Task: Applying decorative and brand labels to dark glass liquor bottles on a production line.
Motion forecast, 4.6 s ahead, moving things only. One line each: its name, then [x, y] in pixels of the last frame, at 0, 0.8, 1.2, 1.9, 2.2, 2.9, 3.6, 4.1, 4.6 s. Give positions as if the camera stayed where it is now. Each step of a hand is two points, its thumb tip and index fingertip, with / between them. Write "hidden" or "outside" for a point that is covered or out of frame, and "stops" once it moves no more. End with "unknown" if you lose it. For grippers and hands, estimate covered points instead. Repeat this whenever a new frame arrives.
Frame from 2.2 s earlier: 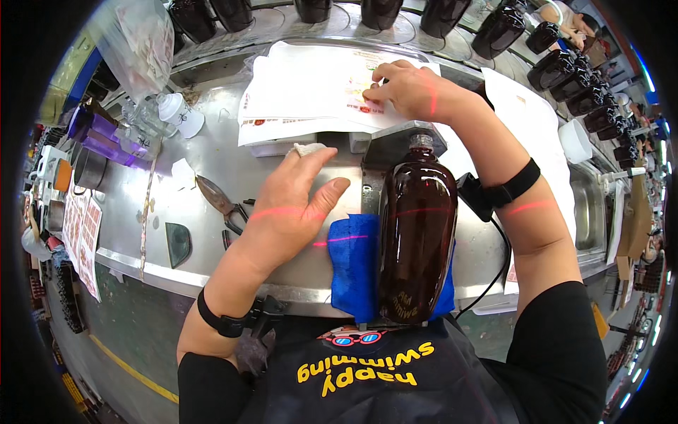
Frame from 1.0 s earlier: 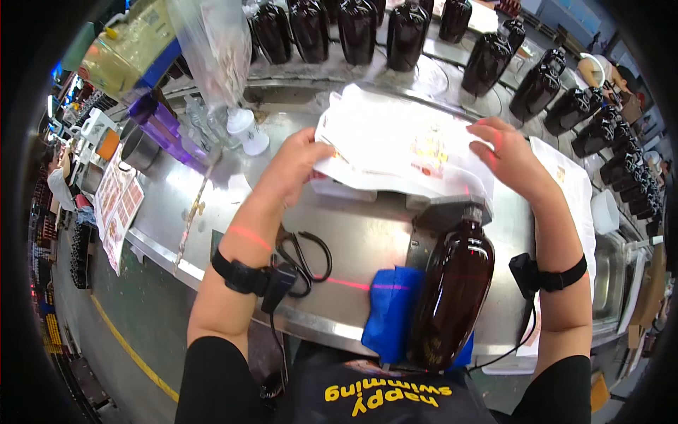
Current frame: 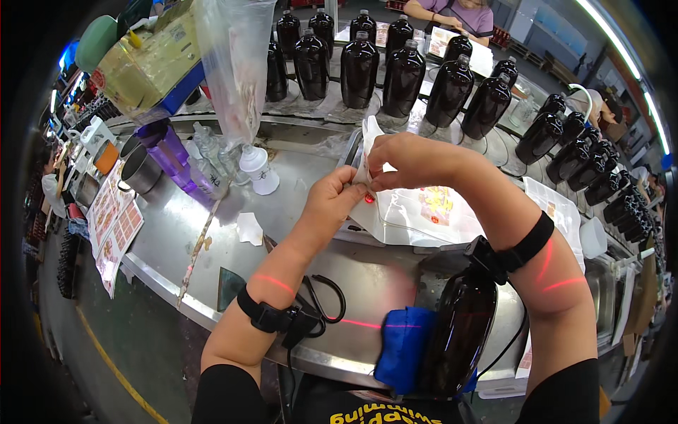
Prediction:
white backing sheet with gold decal scraps: [418, 201] [408, 195] [408, 195] [433, 182] [409, 179] [246, 194] [177, 245] [182, 249] [182, 249]
green squeegee card: hidden hidden hidden [459, 157] [509, 191] [545, 237] hidden hidden hidden
left hand: [365, 187]/[372, 185] [354, 184]/[363, 182] [356, 185]/[364, 183] [372, 194]/[350, 150] [382, 171]/[383, 165] [193, 209]/[198, 204] [147, 278]/[149, 277] [172, 297]/[162, 292] [191, 318]/[177, 307]
right hand: [373, 190]/[379, 178] [355, 168]/[370, 181] [360, 170]/[370, 181] [427, 127]/[424, 133] [474, 159]/[464, 157] [546, 212]/[533, 204] [477, 175]/[455, 168] [465, 175]/[484, 172] [473, 160]/[486, 163]

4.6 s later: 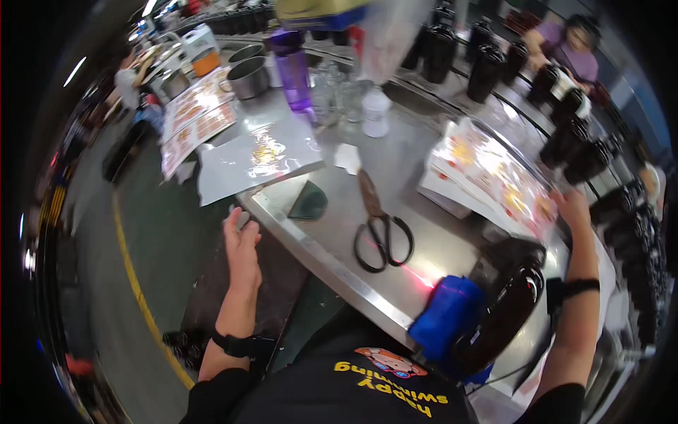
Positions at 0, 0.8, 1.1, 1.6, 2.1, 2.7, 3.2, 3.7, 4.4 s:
gold character decal label: [541, 214] [564, 208] [584, 303] [592, 325] [586, 344] [581, 354] [605, 357] [591, 373] [538, 327]
dark glass liquor bottle: [500, 318] [500, 318] [502, 306] [502, 301] [507, 304] [506, 298] [513, 310] [513, 308] [530, 311]
left hand: [251, 224]/[238, 210] [310, 217]/[299, 184] [464, 356]/[489, 273] [463, 357]/[498, 279] [471, 352]/[502, 284] [473, 347]/[504, 279] [477, 360]/[511, 291] [475, 361]/[507, 288] [493, 359]/[515, 287]
right hand: [554, 192]/[563, 200] [579, 199]/[583, 197] [596, 296]/[598, 297] [598, 322]/[602, 320] [596, 338]/[602, 333] [593, 345]/[599, 336] [616, 362]/[621, 352] [596, 388]/[603, 379] [567, 302]/[571, 292]

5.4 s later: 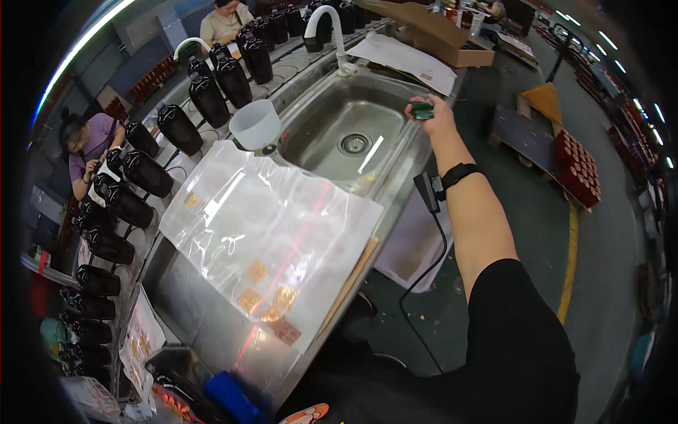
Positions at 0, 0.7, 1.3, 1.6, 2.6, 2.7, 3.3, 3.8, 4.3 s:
gold character decal label: [175, 408] hidden hidden hidden hidden hidden hidden hidden [213, 417]
green squeegee card: [422, 110] [427, 84] [415, 90] [414, 92] [414, 111] [412, 110] [413, 115] [410, 112] [335, 259]
dark glass liquor bottle: [182, 400] hidden hidden hidden hidden hidden hidden hidden [215, 414]
left hand: [190, 415]/[189, 390] [194, 373]/[197, 358] [193, 370]/[196, 357] [195, 374]/[197, 362] [201, 384]/[200, 372] [200, 384]/[199, 372] [200, 384]/[199, 374] [204, 399]/[201, 390] outside
right hand: [427, 94]/[420, 97] [431, 71]/[429, 72] [420, 69]/[418, 70] [419, 76]/[416, 77] [419, 95]/[413, 96] [417, 94]/[412, 95] [411, 99]/[408, 101] [406, 95]/[404, 97] [328, 240]/[295, 225]

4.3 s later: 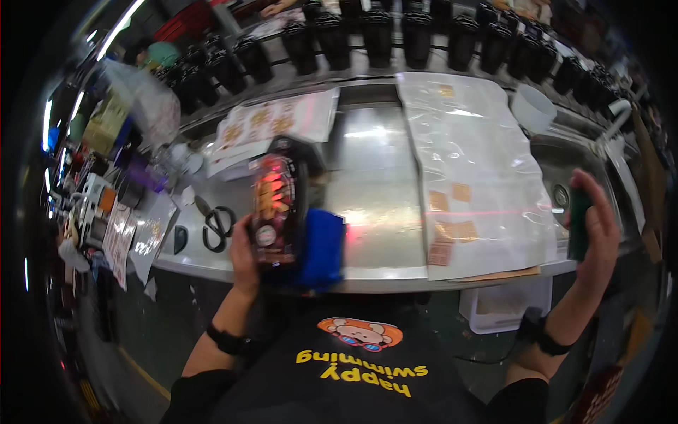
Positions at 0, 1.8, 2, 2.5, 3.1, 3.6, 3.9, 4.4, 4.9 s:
gold character decal label: [272, 207] [297, 198] [296, 194] [299, 192] [309, 197] stops
green squeegee card: [578, 223] [328, 178] [328, 170] hidden hidden [335, 169] [334, 170] hidden hidden
dark glass liquor bottle: [279, 207] [295, 195] [294, 191] [297, 190] [306, 194] stops
left hand: [242, 230]/[251, 217] [295, 220]/[290, 173] [294, 214]/[290, 167] [298, 198]/[291, 153] [296, 160]/[306, 150] [298, 169]/[295, 144] [303, 173]/[293, 143] [300, 170]/[296, 146] [294, 161]/[301, 143]
right hand: [590, 208]/[583, 178] [307, 215]/[308, 169] [308, 207]/[306, 162] [310, 192]/[313, 146] [312, 195]/[315, 152] [311, 206]/[312, 161] [309, 206]/[310, 165] [311, 205]/[309, 162] [314, 204]/[317, 156]

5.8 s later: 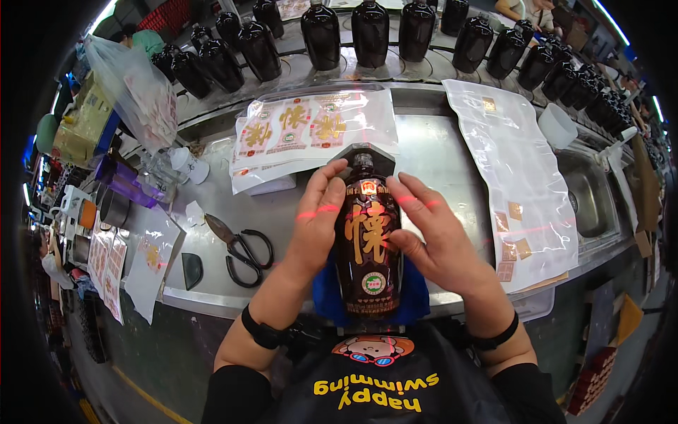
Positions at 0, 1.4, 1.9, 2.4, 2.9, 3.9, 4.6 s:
green squeegee card: hidden [413, 186] [411, 189] [411, 207] hidden hidden hidden
left hand: [338, 178]/[347, 165] [353, 188]/[348, 188] [350, 186]/[348, 183] [360, 231]/[359, 195] [360, 233]/[358, 196] [347, 235]/[327, 190] [347, 262]/[331, 210]
right hand: [392, 233]/[391, 181] [389, 190]/[390, 180] [387, 187]/[388, 180] [382, 237]/[379, 202] [384, 239]/[380, 201] [389, 239]/[398, 189] [390, 263]/[399, 208]

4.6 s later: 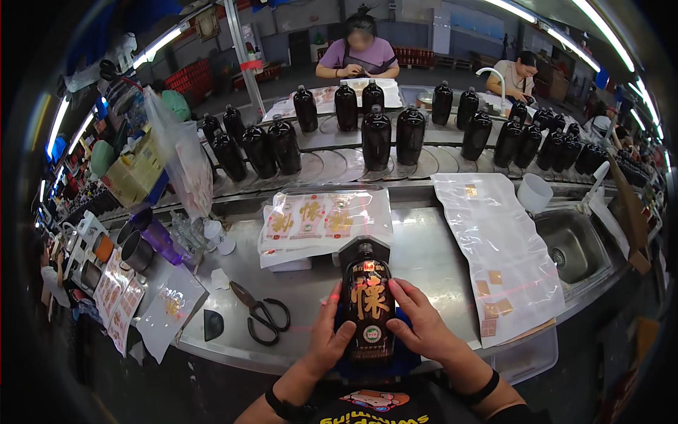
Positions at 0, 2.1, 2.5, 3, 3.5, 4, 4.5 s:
gold character decal label: [371, 303] [371, 304] [371, 304] [370, 306] [369, 306] [375, 308] [387, 297]
green squeegee card: hidden hidden [403, 292] [399, 285] [394, 278] hidden hidden
left hand: [352, 321]/[340, 285] [357, 283]/[357, 265] [352, 276]/[363, 264] [346, 270]/[365, 261] [348, 272]/[366, 261] [365, 283]/[357, 257] [374, 270]/[365, 256]
right hand: [386, 324]/[392, 282] [378, 329]/[385, 280] [378, 328]/[380, 280] [368, 320]/[359, 288] [365, 309]/[367, 277] [382, 311]/[376, 279] [395, 305]/[399, 267]

